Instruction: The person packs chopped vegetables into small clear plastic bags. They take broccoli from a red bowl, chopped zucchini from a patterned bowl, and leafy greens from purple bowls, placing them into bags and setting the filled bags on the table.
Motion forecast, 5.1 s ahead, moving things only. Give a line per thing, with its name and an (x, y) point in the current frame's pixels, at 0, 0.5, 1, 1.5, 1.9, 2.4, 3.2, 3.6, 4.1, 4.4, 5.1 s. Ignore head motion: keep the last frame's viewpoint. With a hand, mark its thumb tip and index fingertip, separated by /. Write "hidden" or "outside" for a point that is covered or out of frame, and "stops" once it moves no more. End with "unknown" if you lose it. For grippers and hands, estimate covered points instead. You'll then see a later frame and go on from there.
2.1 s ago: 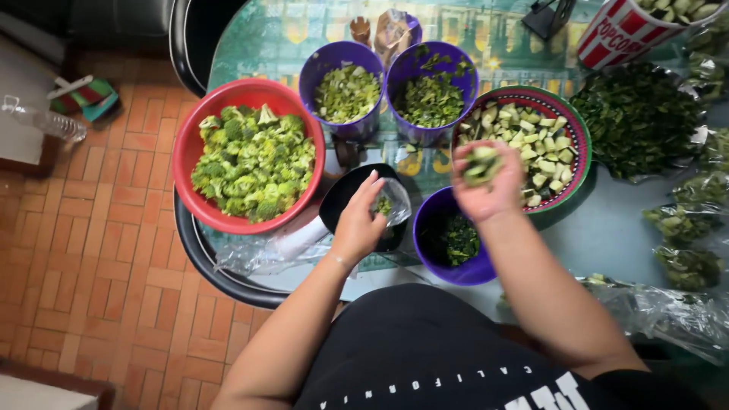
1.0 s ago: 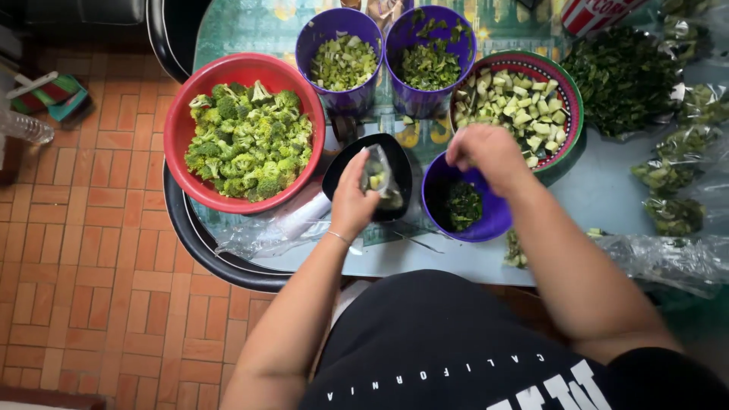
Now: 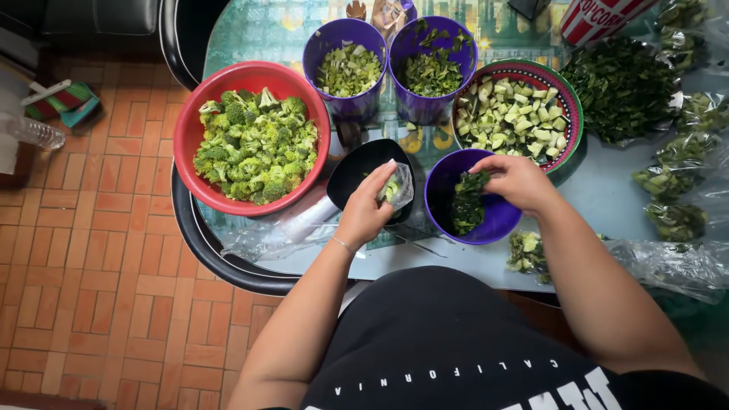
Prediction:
small clear plastic bag: (395, 188) (392, 187) (394, 182) (582, 184) (640, 216) (708, 211) (693, 242) (721, 250) (724, 224) hidden hidden
handful of dark leafy greens: (472, 186) (395, 179) (389, 172) hidden hidden hidden hidden hidden hidden hidden hidden
left hand: (385, 205)/(396, 165) (395, 205)/(393, 162) (393, 187)/(397, 145) (536, 155)/(591, 113) (629, 183)/(674, 180) (683, 206)/(694, 191) (655, 163)/(658, 167) (585, 150)/(588, 156) (516, 166)/(529, 156) (370, 173)/(379, 163) (322, 252)/(326, 247)
right hand: (488, 190)/(475, 168) (407, 189)/(406, 160) (418, 197)/(407, 172) (601, 174)/(587, 174) (667, 218)/(670, 218) (703, 230)/(712, 230) outside (646, 217)/(636, 213) (630, 192)/(630, 185) (464, 178)/(458, 173) (336, 227)/(337, 230)

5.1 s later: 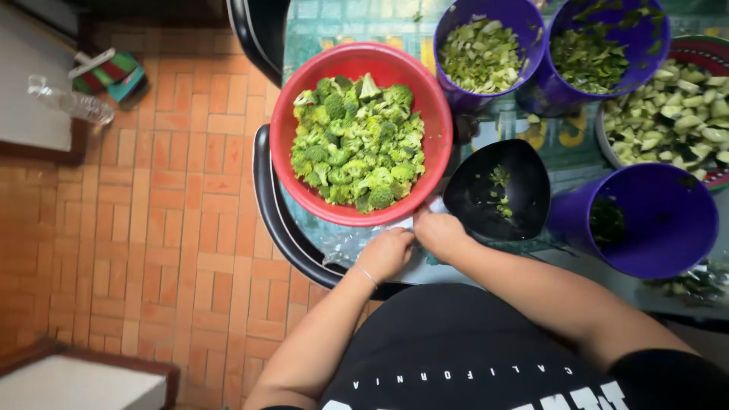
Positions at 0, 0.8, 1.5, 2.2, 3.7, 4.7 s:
small clear plastic bag: (412, 222) (521, 191) (571, 194) (524, 187) (476, 192) (362, 205)
left hand: (408, 249)/(411, 243) (482, 222)/(489, 195) (526, 178)/(525, 173) (528, 183)/(519, 186) (450, 208)/(461, 205) (347, 227)/(351, 207)
right hand: (422, 222)/(423, 225) (569, 179)/(572, 177) (611, 202)/(626, 199) (538, 216)/(553, 176) (491, 200)/(499, 186) (372, 110)/(353, 95)

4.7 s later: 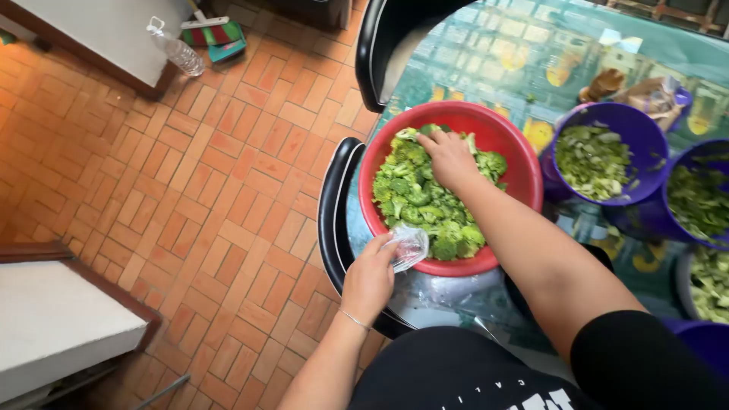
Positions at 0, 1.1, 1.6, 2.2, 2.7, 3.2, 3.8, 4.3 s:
small clear plastic bag: (408, 247) (478, 197) (488, 219) (490, 217) (506, 211) (520, 193) (508, 201) (500, 200)
handful of broccoli florets: (433, 137) (489, 206) (482, 214) (483, 214) (498, 206) hidden hidden hidden
handful of chopped pale green vegetables: hidden hidden hidden hidden (593, 147) (532, 185) (510, 194) (498, 198)
left hand: (388, 264)/(396, 245) (483, 228)/(504, 193) (467, 227)/(486, 194) (469, 224)/(487, 191) (492, 220)/(504, 181) (518, 209)/(515, 163) (512, 207)/(509, 160) (482, 212)/(495, 170)
right hand: (435, 156)/(421, 137) (502, 201)/(534, 153) (498, 168)/(524, 157) (503, 158)/(517, 163) (608, 111)/(599, 130) (572, 155)/(541, 175) (552, 158)/(535, 189) (554, 149)/(565, 149)

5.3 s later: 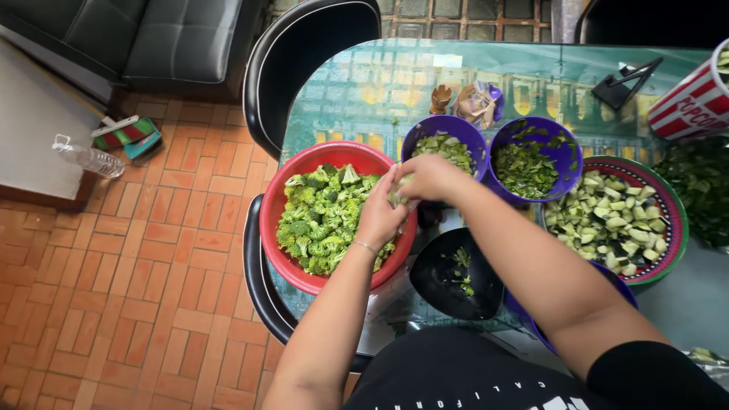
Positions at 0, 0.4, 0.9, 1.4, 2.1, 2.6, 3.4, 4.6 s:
small clear plastic bag: (400, 194) (395, 194) (425, 213) (465, 243) (474, 253) (461, 244) (457, 256) (443, 255)
handful of chopped pale green vegetables: (402, 186) (392, 194) (417, 219) (458, 245) (468, 257) hidden hidden hidden
handful of chopped leafy greens: hidden hidden hidden (497, 159) (536, 128) (465, 220) (457, 251) (443, 256)
left hand: (403, 205)/(397, 165) (397, 204)/(391, 165) (422, 235)/(423, 187) (456, 264)/(463, 218) (469, 274)/(474, 228) (468, 260)/(455, 218) (454, 259)/(458, 231) (451, 263)/(448, 247)
right hand: (396, 196)/(392, 176) (399, 178)/(396, 174) (515, 175)/(509, 170) (499, 172)/(495, 159) (531, 132)/(535, 123) (477, 208)/(481, 199) (469, 252)/(459, 251) (454, 265)/(448, 255)

